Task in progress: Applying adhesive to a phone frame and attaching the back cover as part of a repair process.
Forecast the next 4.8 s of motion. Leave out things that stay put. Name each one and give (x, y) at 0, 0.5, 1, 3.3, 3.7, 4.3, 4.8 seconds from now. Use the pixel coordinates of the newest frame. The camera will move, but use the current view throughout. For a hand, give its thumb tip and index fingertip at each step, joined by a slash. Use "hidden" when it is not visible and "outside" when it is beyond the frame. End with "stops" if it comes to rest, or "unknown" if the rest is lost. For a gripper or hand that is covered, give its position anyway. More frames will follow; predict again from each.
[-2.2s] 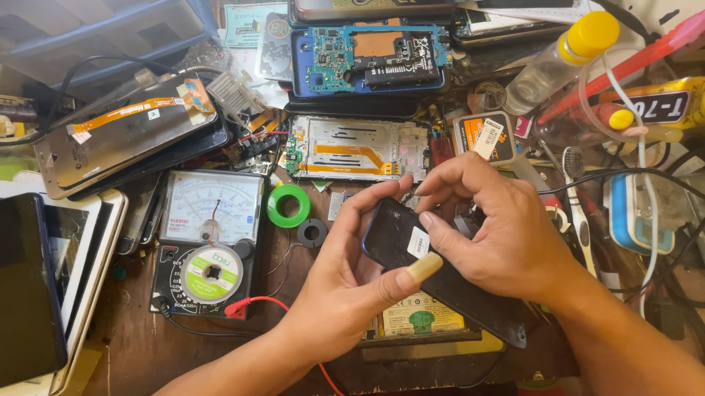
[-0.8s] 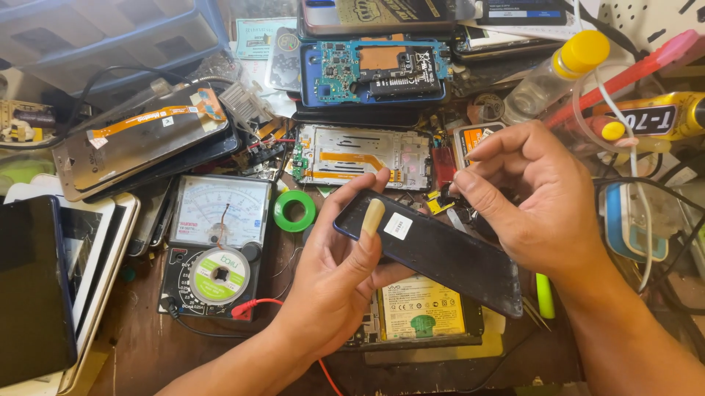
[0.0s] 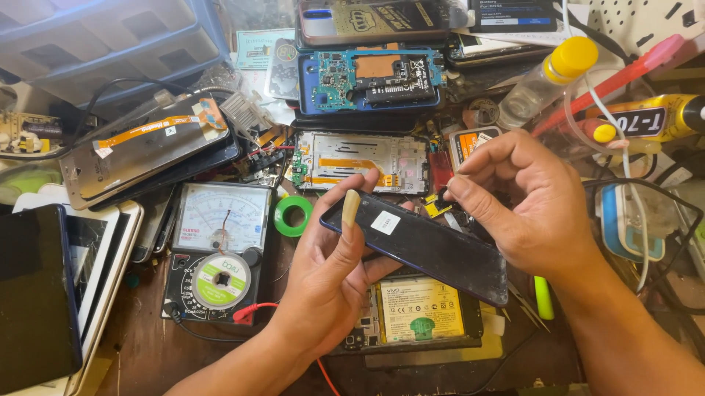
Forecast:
dark smartphone with white sticker: (416, 247) (417, 247) (421, 252) (453, 323) (441, 307) (436, 292) (436, 291)
yellow T-7000 adhesive tube: (638, 121) (638, 121) (638, 121) (646, 134) (408, 178) (394, 195) (394, 196)
left hand: (356, 230)/(365, 178) (354, 230)/(362, 181) (361, 229)/(370, 182) (392, 293)/(412, 210) (374, 284)/(404, 192) (382, 262)/(395, 186) (375, 263)/(396, 187)
right hand: (451, 182)/(466, 174) (451, 184)/(465, 177) (448, 188)/(460, 183) outside (490, 148)/(485, 147) (474, 160)/(480, 207) (465, 163)/(490, 212)

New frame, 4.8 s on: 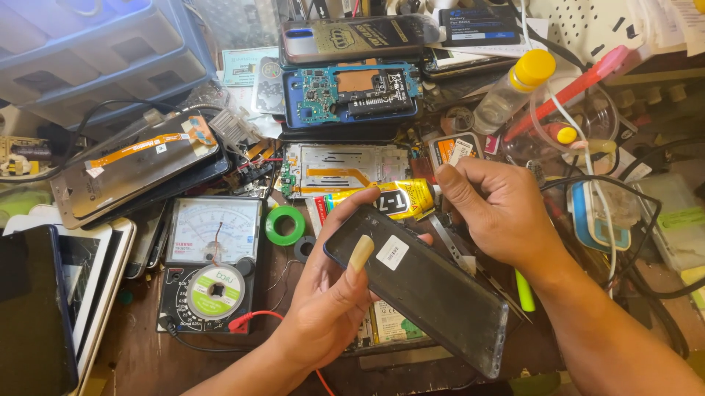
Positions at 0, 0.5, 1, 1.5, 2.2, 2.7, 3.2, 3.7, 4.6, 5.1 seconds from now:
dark smartphone with white sticker: (419, 288) (420, 286) (419, 281) (420, 261) (425, 261) (426, 262) (425, 257) (425, 258) (417, 254) (415, 258)
yellow T-7000 adhesive tube: (378, 202) (379, 204) (376, 204) (360, 198) stops
left hand: (360, 264)/(379, 193) (360, 262)/(376, 194) (363, 256)/(372, 195) (379, 258)/(366, 190) (391, 266)/(370, 191) (402, 273)/(373, 193) (394, 269)/(369, 189) (399, 268)/(370, 191) (380, 258)/(364, 184) (367, 246)/(365, 184)
right hand: (443, 168)/(468, 213) (440, 170)/(473, 213) (435, 174)/(470, 212) (428, 213)/(433, 194) (418, 225)/(418, 201) (423, 223)/(415, 202) (424, 211)/(424, 197) (421, 222)/(410, 209) (430, 215)/(433, 200) (455, 173)/(460, 183)

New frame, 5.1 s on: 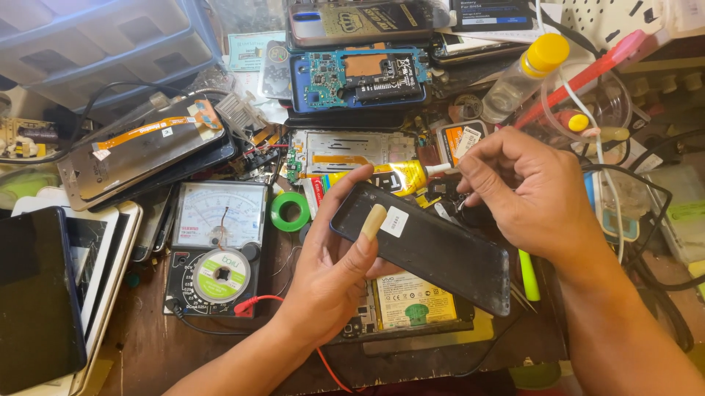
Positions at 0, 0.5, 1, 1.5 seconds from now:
dark smartphone with white sticker: (422, 247) (427, 256) (431, 263) (425, 253)
yellow T-7000 adhesive tube: (372, 180) (381, 185) (388, 188) (381, 185)
right hand: (463, 162)/(469, 173) (450, 173)/(454, 172) (450, 169)/(489, 200) (443, 187)/(443, 162)

